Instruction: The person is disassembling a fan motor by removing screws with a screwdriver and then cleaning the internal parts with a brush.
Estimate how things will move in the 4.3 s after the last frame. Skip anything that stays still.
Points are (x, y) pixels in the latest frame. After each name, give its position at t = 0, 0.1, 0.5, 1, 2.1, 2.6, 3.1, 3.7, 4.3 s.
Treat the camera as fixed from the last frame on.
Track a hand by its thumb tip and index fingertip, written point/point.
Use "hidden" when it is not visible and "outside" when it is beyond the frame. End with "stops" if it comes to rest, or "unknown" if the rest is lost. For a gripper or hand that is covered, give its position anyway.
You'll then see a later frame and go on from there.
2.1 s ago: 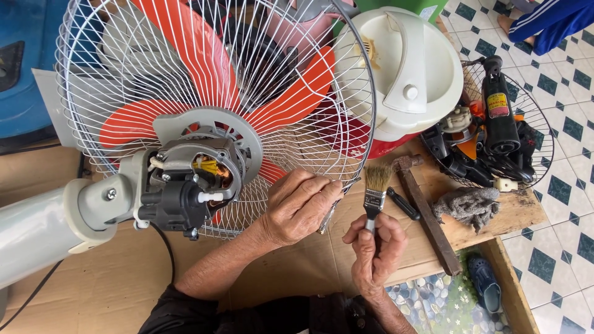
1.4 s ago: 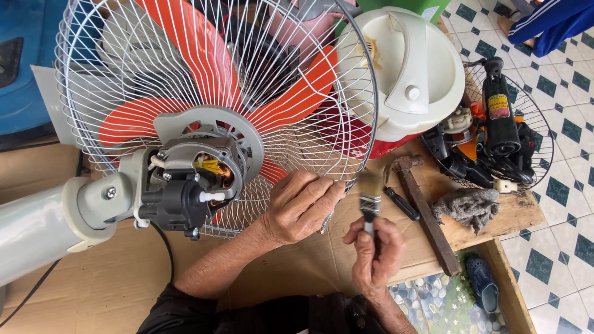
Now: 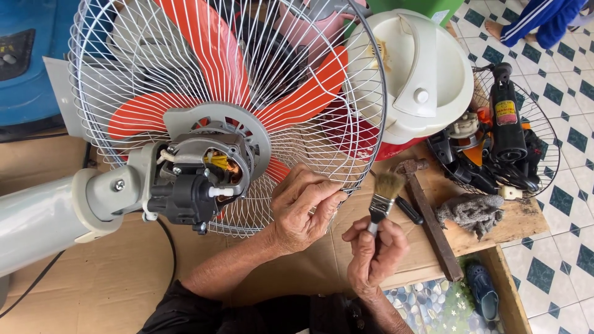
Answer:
small paintbrush with black handle: (381, 204) (366, 216) (438, 216) (416, 231) (431, 222) (427, 215) (368, 222) (383, 208) (377, 211)
bunch of long metal screws: (348, 191) (347, 191) (366, 214) (381, 228) (381, 228) (381, 226) (362, 194) (364, 192) (361, 188)
left hand: (342, 193)/(340, 186) (341, 194)/(339, 186) (362, 215)/(354, 210) (378, 220)/(368, 223) (380, 225)/(378, 221) (377, 224)/(378, 220) (356, 199)/(357, 194) (357, 198)/(357, 194) (355, 200)/(353, 190)
right hand: (369, 235)/(379, 224) (365, 239)/(374, 229) (392, 232)/(412, 219) (377, 234)/(387, 228) (384, 231)/(398, 229) (402, 233)/(400, 221) (369, 241)/(354, 231) (375, 232)/(359, 223) (370, 232)/(355, 222)

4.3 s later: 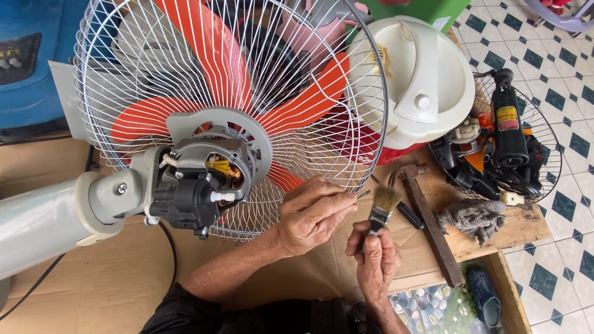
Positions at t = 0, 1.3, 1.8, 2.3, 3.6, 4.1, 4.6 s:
small paintbrush with black handle: (379, 216) (369, 221) (377, 219) (382, 206) (366, 218) (372, 210) (357, 222)
bunch of long metal screws: (363, 194) (360, 199) (363, 198) (361, 197) (352, 194) (349, 196) (349, 199)
left hand: (357, 205)/(355, 196) (358, 208)/(356, 197) (354, 205)/(356, 199) (355, 204)/(355, 200) (350, 204)/(346, 195) (344, 202)/(342, 193) (346, 202)/(342, 195)
right hand: (371, 237)/(356, 228) (367, 238)/(355, 228) (370, 237)/(358, 226) (373, 230)/(359, 222) (363, 234)/(349, 224) (363, 231)/(349, 223) (356, 237)/(343, 227)

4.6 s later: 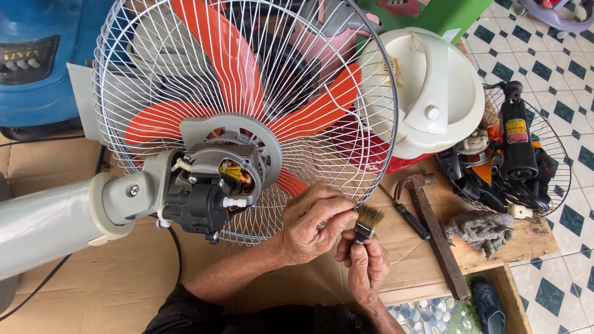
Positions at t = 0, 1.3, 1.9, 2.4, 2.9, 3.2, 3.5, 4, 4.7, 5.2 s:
small paintbrush with black handle: (363, 230) (373, 212) (425, 226) (435, 229) (434, 227) (436, 229) (434, 232) (421, 241) (385, 220) (380, 212)
bunch of long metal screws: (357, 207) (361, 198) (375, 226) (384, 239) (383, 235) (384, 239) (384, 242) (375, 214) (368, 199) (360, 197)
left hand: (354, 210)/(351, 203) (351, 206)/(354, 202) (365, 228)/(369, 223) (379, 239)/(385, 234) (383, 237)/(384, 229) (384, 242)/(382, 232) (386, 244)/(386, 236) (363, 220)/(367, 219) (354, 207)/(356, 204) (348, 203)/(351, 200)
right hand: (362, 245)/(349, 234) (367, 236)/(355, 227) (384, 243)/(389, 227) (388, 244)/(393, 234) (389, 239)/(389, 236) (392, 241)/(392, 238) (392, 241)/(393, 239) (398, 256)/(387, 241) (373, 241)/(360, 229) (368, 236)/(356, 225)

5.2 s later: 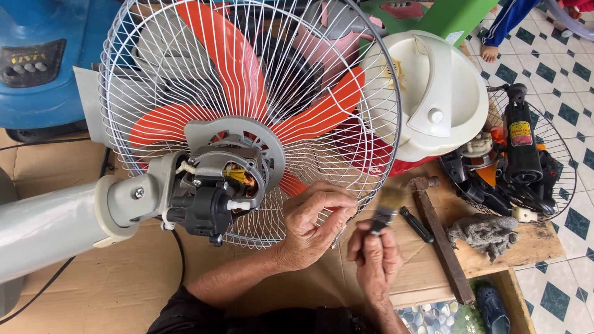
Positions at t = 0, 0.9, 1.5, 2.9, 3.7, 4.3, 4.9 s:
small paintbrush with black handle: (382, 215) (370, 211) (375, 203) (363, 192) (397, 214) (375, 229) hidden
bunch of long metal screws: (363, 200) (352, 189) (349, 183) (329, 178) (339, 184) (355, 207) (341, 193)
left hand: (351, 206)/(353, 203) (342, 202)/(342, 196) (335, 196)/(335, 193) (316, 186)/(312, 178) (321, 190)/(317, 174) (339, 210)/(339, 199) (332, 205)/(330, 186)
right hand: (371, 239)/(359, 228) (365, 232)/(353, 223) (364, 229)/(352, 220) (376, 221)/(368, 217) (399, 228)/(403, 222) (372, 251)/(379, 250) (341, 199)/(342, 209)

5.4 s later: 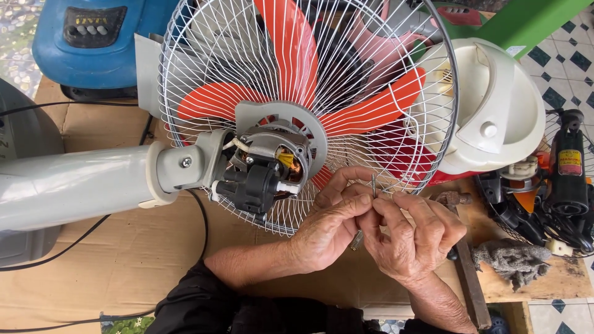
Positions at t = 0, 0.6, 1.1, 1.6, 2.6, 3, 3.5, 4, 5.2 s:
bunch of long metal screws: (375, 188) (384, 194) (385, 197) (382, 197) (385, 195) (384, 196) (390, 198) (388, 199) (428, 204)
left hand: (368, 200)/(371, 177) (374, 207)/(377, 183) (373, 206)/(378, 183) (375, 207)/(380, 182) (375, 207)/(381, 182) (375, 208)/(381, 182) (377, 211)/(384, 183) (377, 212)/(381, 180) (298, 139)/(305, 151)
right hand: (378, 192)/(379, 200) (378, 204)/(384, 210) (381, 203)/(384, 212) (389, 200)/(382, 210) (386, 203)/(386, 209) (392, 201)/(383, 209) (385, 207)/(389, 213) (385, 211)/(389, 214) (431, 210)/(438, 207)

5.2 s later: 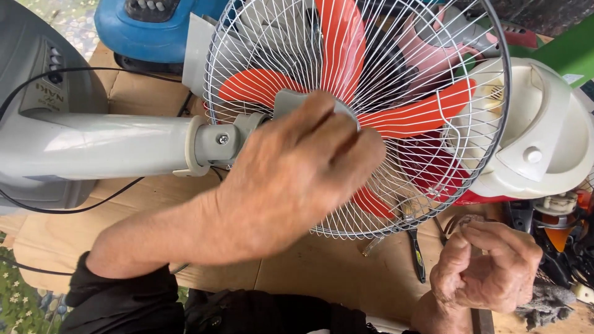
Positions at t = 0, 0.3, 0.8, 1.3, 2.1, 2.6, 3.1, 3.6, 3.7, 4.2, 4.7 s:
bunch of long metal screws: (463, 223) hidden hidden hidden hidden hidden hidden hidden hidden hidden (381, 175)
left hand: (346, 134)/(353, 147) (339, 120)/(352, 102) (343, 143)/(342, 151) (322, 143)/(342, 138) (324, 151)/(336, 145) (326, 150)/(339, 134) (316, 154)/(336, 132) (319, 141)/(333, 135) (320, 140)/(332, 137) (342, 155)/(330, 135) (301, 208)/(290, 140)
right hand: (466, 229)/(474, 228) (461, 225)/(466, 223) (443, 217)/(448, 214) (449, 217)/(449, 217) (452, 213)/(455, 216) (453, 216)/(455, 218) (451, 214)/(452, 217) (441, 213)/(446, 216) (437, 213)/(443, 215) (427, 205)/(428, 211) (349, 169)/(342, 154)

